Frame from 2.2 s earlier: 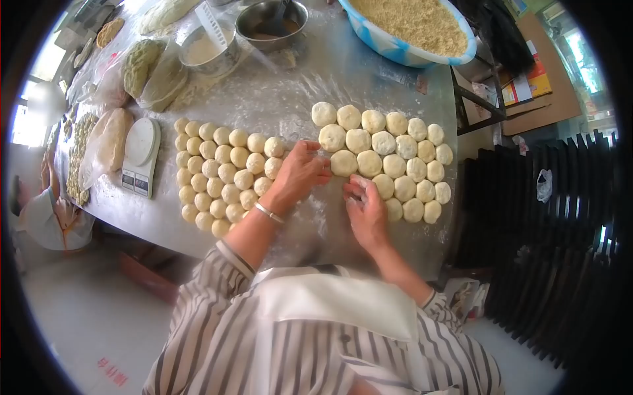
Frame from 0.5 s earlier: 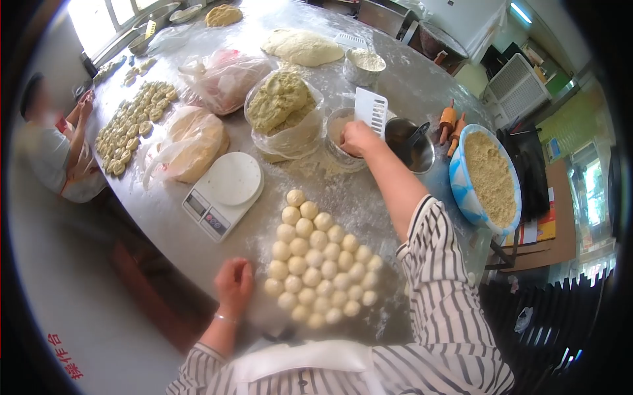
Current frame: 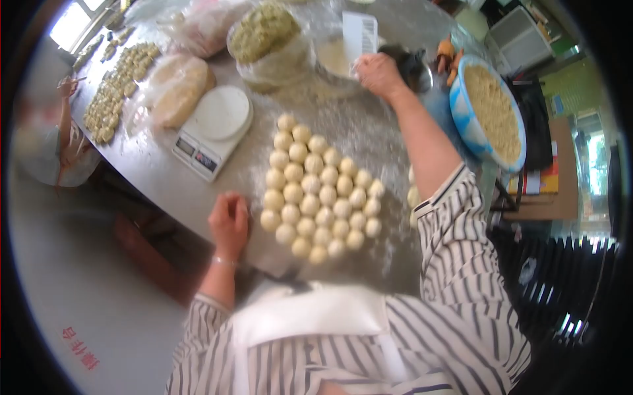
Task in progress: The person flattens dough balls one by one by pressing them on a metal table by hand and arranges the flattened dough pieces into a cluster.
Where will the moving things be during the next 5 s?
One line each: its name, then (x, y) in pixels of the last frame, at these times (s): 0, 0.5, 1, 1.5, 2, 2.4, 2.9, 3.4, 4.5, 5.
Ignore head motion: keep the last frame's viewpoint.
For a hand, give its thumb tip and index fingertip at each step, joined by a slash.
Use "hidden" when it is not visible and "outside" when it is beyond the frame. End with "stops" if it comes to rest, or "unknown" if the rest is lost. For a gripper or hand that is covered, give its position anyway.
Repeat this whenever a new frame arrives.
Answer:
pale dough ball: (318, 254) (318, 254) (318, 254) (318, 254) (319, 265) (368, 275) (368, 274) hidden (376, 277) hidden
pale dough ball: (372, 227) (372, 227) (372, 227) (372, 227) (376, 231) (401, 268) (393, 280) hidden (397, 284) (394, 289)
left hand: (239, 201)/(238, 198) (247, 199)/(245, 196) (241, 199)/(241, 197) (311, 272)/(315, 257) (319, 270)/(318, 262) (372, 279)/(378, 266) (372, 278)/(373, 267) (393, 262)/(400, 245) (374, 281)/(375, 270) (394, 259)/(405, 250)
right hand: (356, 69)/(355, 72) (398, 276)/(400, 261) (364, 277)/(374, 252) (383, 273)/(384, 258) (369, 236)/(381, 223) (389, 268)/(401, 260) (386, 276)/(394, 270) (403, 255)/(409, 246) (393, 288)/(404, 276) (405, 261)/(412, 253)

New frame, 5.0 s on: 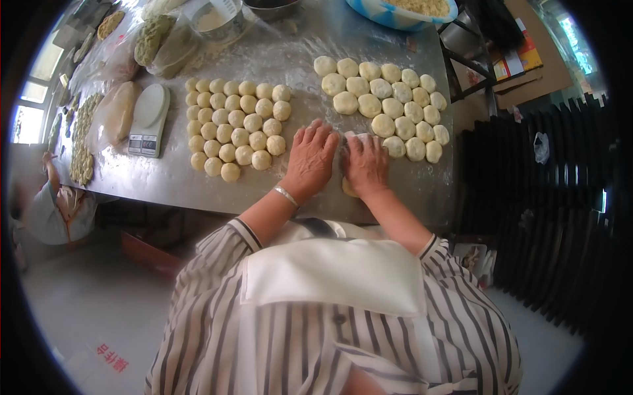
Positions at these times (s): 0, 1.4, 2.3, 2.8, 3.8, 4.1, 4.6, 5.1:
pale dough ball: (349, 186) (373, 177) (370, 144) stops
pale dough ball: (261, 160) (261, 160) (261, 160) (261, 160) (293, 177) stops
pale dough ball: (276, 145) (276, 145) (276, 145) (275, 145) (329, 177) (329, 178) stops
left hand: (328, 150)/(335, 136) (355, 141)/(347, 115) (338, 158)/(336, 151) (260, 174)/(255, 157) (296, 182)/(291, 164) (305, 149)/(307, 130) (308, 151)/(311, 125) (295, 186)/(286, 169)
right hand: (347, 150)/(348, 137) (374, 184)/(379, 170) (373, 182)/(375, 168) (281, 158)/(270, 137) (320, 176)/(326, 158) (316, 149)/(317, 136) (317, 151)/(317, 138) (332, 190)/(336, 171)

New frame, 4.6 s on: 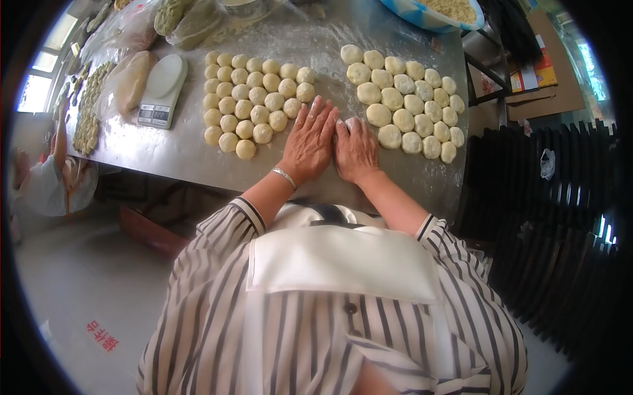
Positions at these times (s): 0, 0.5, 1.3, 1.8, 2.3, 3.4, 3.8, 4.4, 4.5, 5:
pale dough ball: (313, 161) (314, 161) (319, 168) (322, 173) (370, 34) (363, 42) stops
pale dough ball: (347, 168) (348, 170) (355, 182) (359, 189) (398, 39) (386, 47) stops
pale dough ball: (293, 108) (293, 108) (293, 108) (293, 108) (293, 108) (293, 108) (293, 108) (310, 131) (313, 148) (313, 168)
pale dough ball: (306, 92) (306, 92) (306, 92) (306, 92) (306, 92) (306, 92) (306, 95) (340, 135) (339, 146) (342, 162)
left hand: (329, 136)/(334, 110) (312, 170)/(304, 152) (333, 138)/(339, 120) (321, 172)/(316, 158) (366, 36)/(367, 24) (320, 22)/(325, 17) (284, 113)/(284, 99) (314, 143)/(311, 120) (317, 160)/(315, 141) (319, 178)/(312, 157)
right hand: (337, 137)/(338, 124) (348, 177)/(354, 159) (342, 138)/(342, 129) (365, 186)/(362, 169) (401, 44)/(403, 30) (400, 51)/(395, 36) (321, 104)/(308, 80) (332, 138)/(342, 122) (331, 149)/(340, 136) (333, 165)/(341, 153)

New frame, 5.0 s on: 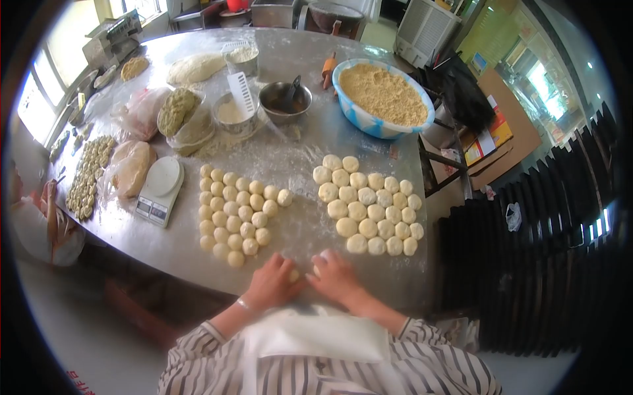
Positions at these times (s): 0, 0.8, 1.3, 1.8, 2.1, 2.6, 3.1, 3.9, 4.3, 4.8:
pale dough ball: (294, 275) (291, 275) (290, 275) (291, 277) (292, 279) (293, 281) (332, 223) (369, 166) stops
pale dough ball: (318, 269) (316, 270) (315, 270) (315, 274) (316, 276) (317, 281) (355, 260) (396, 160) (385, 167) (383, 169)
left hand: (299, 284)/(293, 267) (299, 252)/(298, 232) (291, 279)/(282, 262) (293, 270)/(296, 261) (303, 259)/(306, 244) (293, 273)/(287, 259) (335, 226)/(328, 218) (368, 153)/(374, 152) (366, 154)/(372, 152) (353, 140)/(358, 138)
right hand: (311, 273)/(316, 262) (305, 246)/(305, 237) (321, 275)/(321, 262) (312, 262)/(313, 250) (311, 254)/(310, 242) (321, 280)/(319, 264) (359, 261)/(358, 249) (395, 167)/(398, 155) (398, 169)/(389, 152) (400, 168)/(396, 153)

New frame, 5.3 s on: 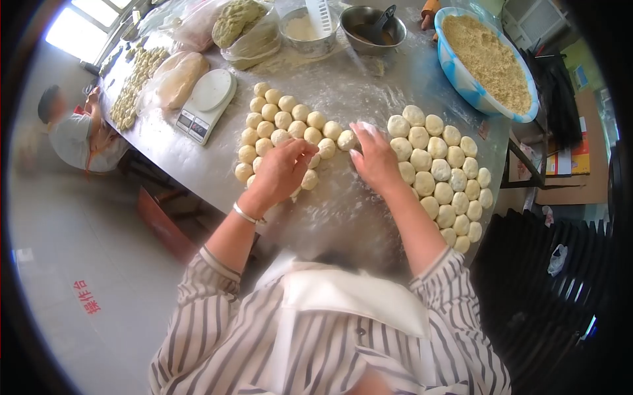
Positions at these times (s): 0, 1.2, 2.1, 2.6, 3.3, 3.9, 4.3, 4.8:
pale dough ball: (326, 148) (331, 226) (328, 226) (326, 226) (342, 237) (338, 240) (333, 235) (380, 200)
pale dough ball: (347, 140) (361, 235) (363, 237) (365, 238) (360, 251) (358, 253) (364, 260) (501, 162)
left hand: (306, 157)/(312, 150) (338, 232)/(332, 218) (346, 208)/(357, 186) (320, 228)/(321, 207) (328, 244)/(339, 235) (358, 214)/(374, 204) (323, 242)/(328, 225) (380, 209)/(382, 194)
right hand: (353, 149)/(354, 126) (353, 234)/(361, 225) (360, 207)/(364, 191) (366, 243)/(374, 227) (368, 217)/(374, 206) (366, 222)/(371, 213) (368, 268)/(375, 251) (495, 168)/(504, 158)

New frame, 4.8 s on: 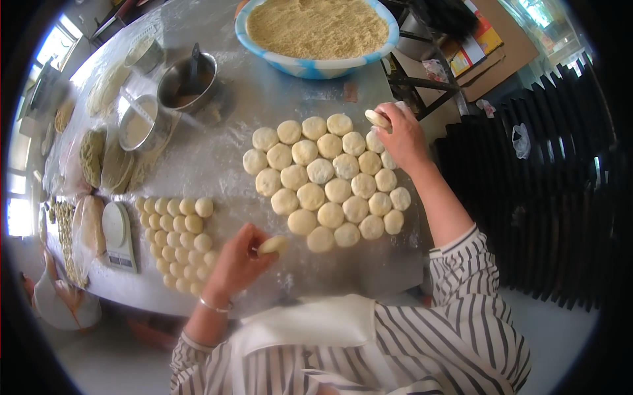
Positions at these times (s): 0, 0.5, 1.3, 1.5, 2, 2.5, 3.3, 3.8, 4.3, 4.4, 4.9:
pale dough ball: (271, 245) (272, 214) (387, 110) (382, 115) (381, 122) stops
pale dough ball: (377, 118) (362, 122) stops
pale dough ball: (212, 259) (212, 259) (212, 259) (212, 259) (212, 259) (212, 259) (218, 263) (258, 273) hidden hidden hidden
pale dough ball: (204, 207) (204, 207) (204, 207) (204, 207) (204, 207) (204, 207) (275, 265) (279, 276) hidden hidden hidden
left hand: (273, 256)/(266, 243) (276, 220)/(267, 210) (318, 187)/(323, 162) (285, 213)/(284, 194) (254, 243)/(256, 235) (217, 287)/(212, 282) (217, 273)/(209, 260) (258, 280)/(249, 273) (244, 257)/(241, 242) (248, 251)/(244, 234) (249, 254)/(244, 235)
right hand: (375, 130)/(379, 112) (377, 114)/(353, 104) (391, 112)/(385, 102) (394, 110)/(382, 101) (398, 120)/(378, 101) (268, 199)/(252, 180) (271, 269)/(268, 256) (272, 275)/(275, 270) (256, 259)/(253, 244) (258, 254)/(254, 239) (260, 251)/(255, 238)

